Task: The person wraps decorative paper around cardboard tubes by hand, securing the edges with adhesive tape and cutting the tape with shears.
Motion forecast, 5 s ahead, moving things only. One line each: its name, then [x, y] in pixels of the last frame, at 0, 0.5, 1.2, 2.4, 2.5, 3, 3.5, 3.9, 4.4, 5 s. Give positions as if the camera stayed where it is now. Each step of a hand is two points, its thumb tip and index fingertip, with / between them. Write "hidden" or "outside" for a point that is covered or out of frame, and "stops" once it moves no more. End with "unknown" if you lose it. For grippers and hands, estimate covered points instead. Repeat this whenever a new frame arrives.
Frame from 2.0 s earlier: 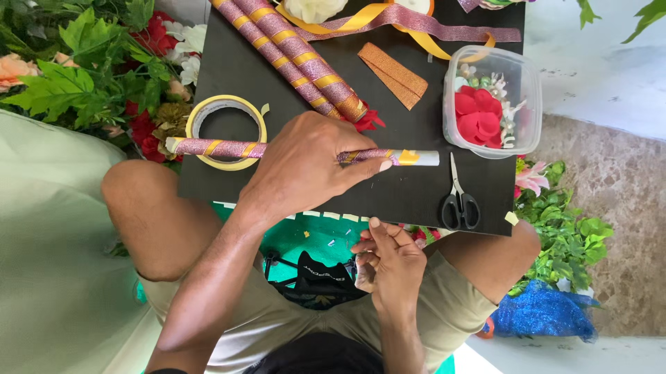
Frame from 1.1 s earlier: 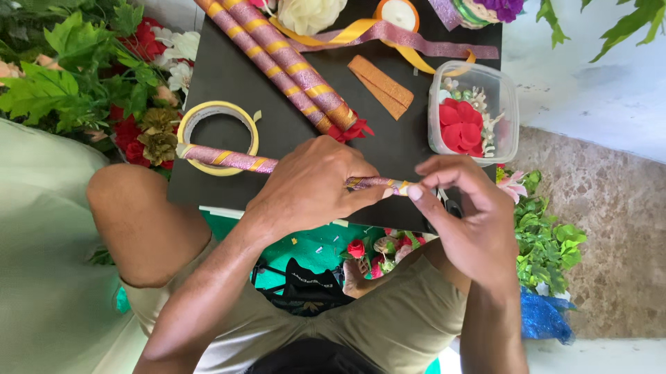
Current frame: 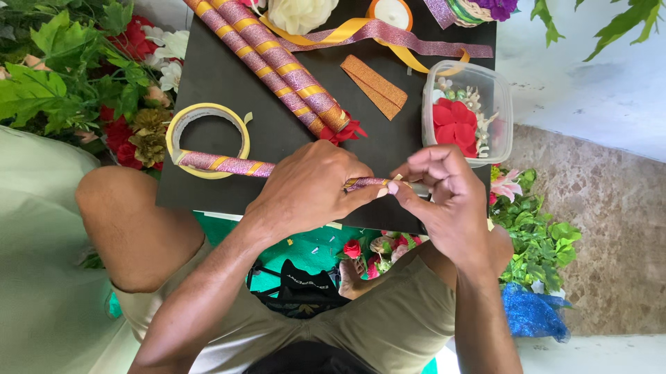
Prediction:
pink glitter tube with yellow spiral and bare grey tip: [304, 175] [299, 171] [314, 182] [307, 162] [309, 169] [302, 162] [305, 168] [299, 169] [284, 167] [282, 169]
orange glitter strip: [376, 81] [376, 81] [376, 81] [370, 85] [373, 87] [416, 69] [394, 136] [388, 139] stops
small piece of masking tape: [395, 181] [388, 183] [405, 185] [350, 99] [354, 103] [364, 112] [372, 125] hidden hidden hidden
left hand: [382, 188]/[356, 194] [372, 185]/[362, 186] [385, 193]/[381, 188] [347, 113]/[355, 113] [354, 117]/[360, 117] [354, 123]/[363, 107] [371, 136]/[378, 121] [370, 129]/[375, 124] [372, 133]/[365, 132] [372, 138]/[367, 127]
right hand: [393, 188]/[412, 166] [392, 192]/[387, 175] [415, 188]/[407, 171] [375, 83]/[381, 76] [382, 100]/[380, 80] [413, 70]/[417, 70] [395, 132]/[399, 129] [385, 128]/[394, 129] stops

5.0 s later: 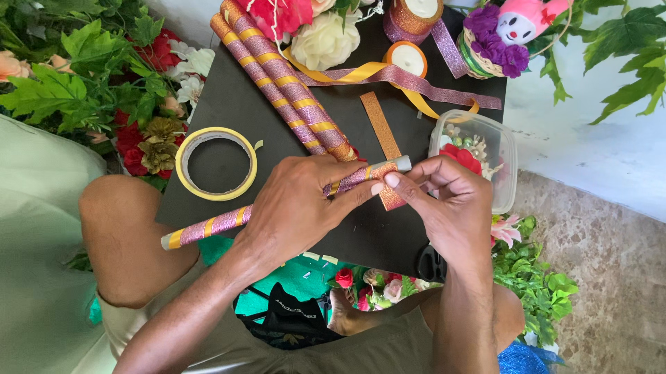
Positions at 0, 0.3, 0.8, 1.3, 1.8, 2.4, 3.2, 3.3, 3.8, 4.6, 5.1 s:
pink glitter tube with yellow spiral and bare grey tip: [286, 203] [288, 205] [286, 203] [285, 203] [280, 200] [256, 189] [253, 196] [257, 199] [273, 216] stops
orange glitter strip: [389, 186] [385, 184] [382, 184] [381, 184] [377, 193] [352, 174] [359, 200] [368, 209] [377, 245] stops
small piece of masking tape: [330, 259] [330, 259] [330, 259] [330, 259] [330, 259] [330, 259] [339, 271] [367, 270] [385, 244] [388, 229] [383, 227]
left hand: [378, 184]/[374, 171] [372, 180]/[377, 170] [371, 177]/[375, 172] [375, 183]/[374, 177] [370, 190]/[371, 181] [342, 172]/[340, 172] [347, 196]/[350, 191] [354, 208]/[347, 211] [374, 245]/[364, 242] [375, 243]/[350, 246] [375, 237]/[359, 239]
right hand: [390, 175]/[404, 176] [381, 177]/[401, 176] [383, 180]/[406, 174] [380, 184]/[388, 160] [378, 188]/[387, 169] [332, 276]/[331, 272] [345, 276]/[349, 278] [371, 277]/[380, 275] [394, 246]/[398, 245] [386, 238]/[392, 234] [388, 235]/[392, 233]

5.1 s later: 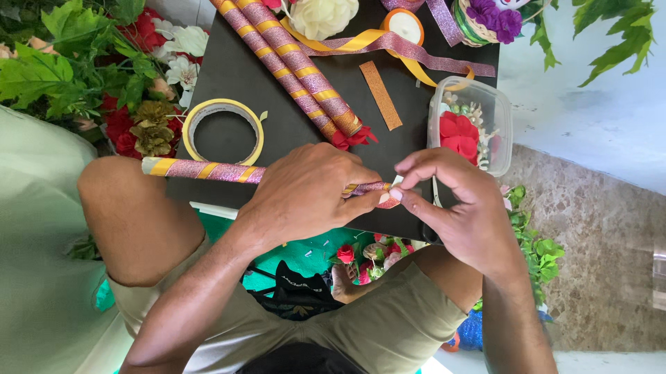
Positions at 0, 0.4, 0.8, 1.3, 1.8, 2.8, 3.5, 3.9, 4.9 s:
pink glitter tube with yellow spiral and bare grey tip: [285, 178] [284, 177] [287, 177] [309, 186] [328, 182] [344, 195] [352, 197] stops
orange glitter strip: [388, 198] [385, 199] [387, 197] [408, 181] [411, 164] [413, 157] [415, 155] [405, 147] [404, 146]
small piece of masking tape: [395, 183] [390, 189] [392, 187] [407, 163] [403, 143] hidden hidden hidden hidden
left hand: [387, 194]/[369, 201] [390, 194]/[375, 198] [382, 187]/[371, 198] [398, 166]/[380, 194] [393, 153]/[399, 161] [404, 167]/[413, 172] [398, 151]/[393, 189] [391, 134]/[386, 178] [384, 138]/[383, 177]
right hand: [399, 192]/[403, 190] [394, 196]/[390, 182] [395, 199]/[388, 180] [416, 186]/[419, 146] [404, 168]/[405, 173] [409, 167]/[409, 164] [404, 157]/[404, 169] [406, 150]/[403, 161] [406, 147]/[409, 156]

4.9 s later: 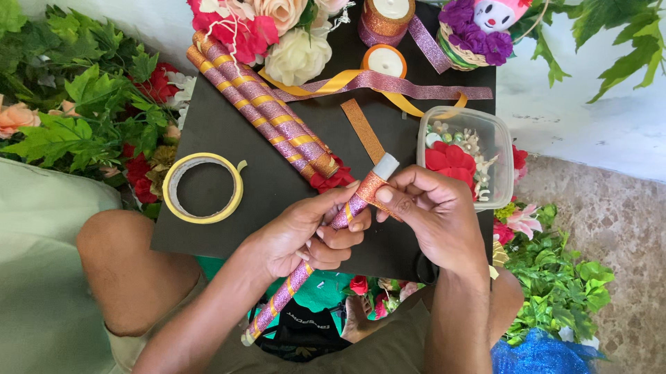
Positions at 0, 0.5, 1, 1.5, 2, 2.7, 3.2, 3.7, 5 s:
orange glitter strip: [375, 191] [376, 190] [377, 183] [373, 182] [374, 183] [379, 186] [373, 176] stops
left hand: [355, 183]/[355, 225] [358, 188]/[358, 227] [364, 180]/[366, 226] [360, 169]/[346, 215] [360, 168]/[345, 214] [365, 172]/[367, 226] [356, 172]/[356, 212] [356, 169]/[351, 211] [355, 170]/[346, 214]
right hand: [376, 193]/[380, 201] [377, 196]/[370, 176] [371, 184]/[373, 195] [373, 184]/[377, 194] [374, 180]/[380, 194] [376, 184]/[378, 193] [370, 183]/[373, 193] [371, 181]/[375, 198] [373, 185]/[377, 198]

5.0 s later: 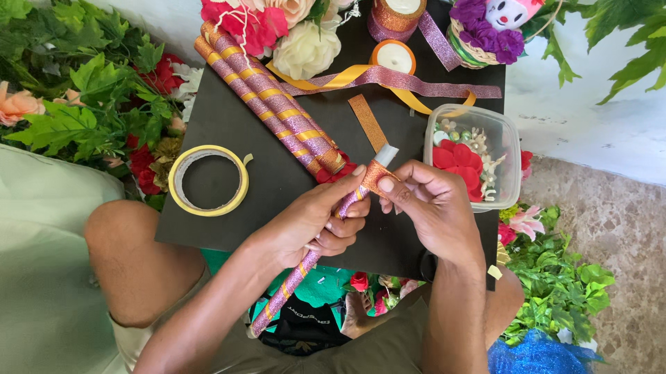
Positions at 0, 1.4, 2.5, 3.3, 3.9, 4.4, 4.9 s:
pink glitter tube with yellow spiral and bare grey tip: [322, 242] [325, 243] [322, 262] [300, 317] outside outside outside
orange glitter strip: [378, 178] [380, 179] [380, 191] [357, 250] [280, 319] [270, 311] [296, 293]
small piece of masking tape: hidden hidden hidden hidden [310, 263] [310, 263] [320, 272]
left hand: [363, 166]/[352, 210] [359, 175]/[358, 211] [366, 181]/[358, 222] [351, 257]/[347, 294] [270, 324]/[279, 355] [265, 314]/[263, 359] [291, 299]/[293, 333]
right hand: [380, 182]/[384, 196] [380, 183]/[381, 195] [382, 193]/[388, 200] [350, 248]/[359, 252] [302, 298]/[300, 305] [315, 265]/[316, 272] [330, 274]/[328, 279]

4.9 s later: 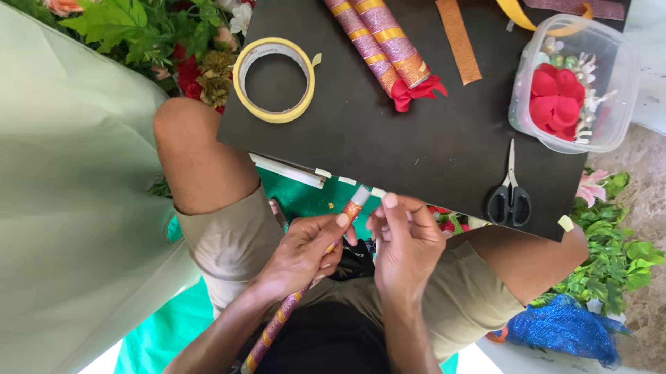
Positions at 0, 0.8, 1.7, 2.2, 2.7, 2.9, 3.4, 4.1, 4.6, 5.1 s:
pink glitter tube with yellow spiral and bare grey tip: [306, 280] [373, 238] [378, 234] [368, 244] [339, 252] [306, 254] [276, 268] [322, 230] [365, 146] [388, 122]
orange glitter strip: [352, 211] [426, 167] [436, 169] [433, 176] [397, 182] [352, 188] [303, 208] [377, 168] [474, 87] hidden
orange glitter strip: [458, 39] [458, 39] [458, 39] [458, 39] [458, 39] [458, 39] [458, 39] [478, 35] [495, 119] [501, 106]
small piece of masking tape: [379, 193] [428, 174] [434, 175] [432, 177] [397, 184] [351, 187] hidden hidden hidden hidden
left hand: [346, 216]/[346, 248] [421, 172]/[418, 203] [431, 171]/[419, 210] [432, 168]/[407, 219] [384, 176]/[396, 215] [339, 179]/[354, 218] [293, 208]/[306, 233] [369, 171]/[390, 197] [477, 88]/[447, 131] [491, 78]/[460, 126]
right hand: [389, 197]/[385, 202] [430, 170]/[429, 179] [437, 175]/[437, 182] [432, 178]/[423, 183] [415, 196]/[396, 192] [414, 206]/[405, 192] [470, 86]/[477, 79] [472, 34]/[485, 28] [499, 118]/[505, 91] [517, 97]/[516, 107]

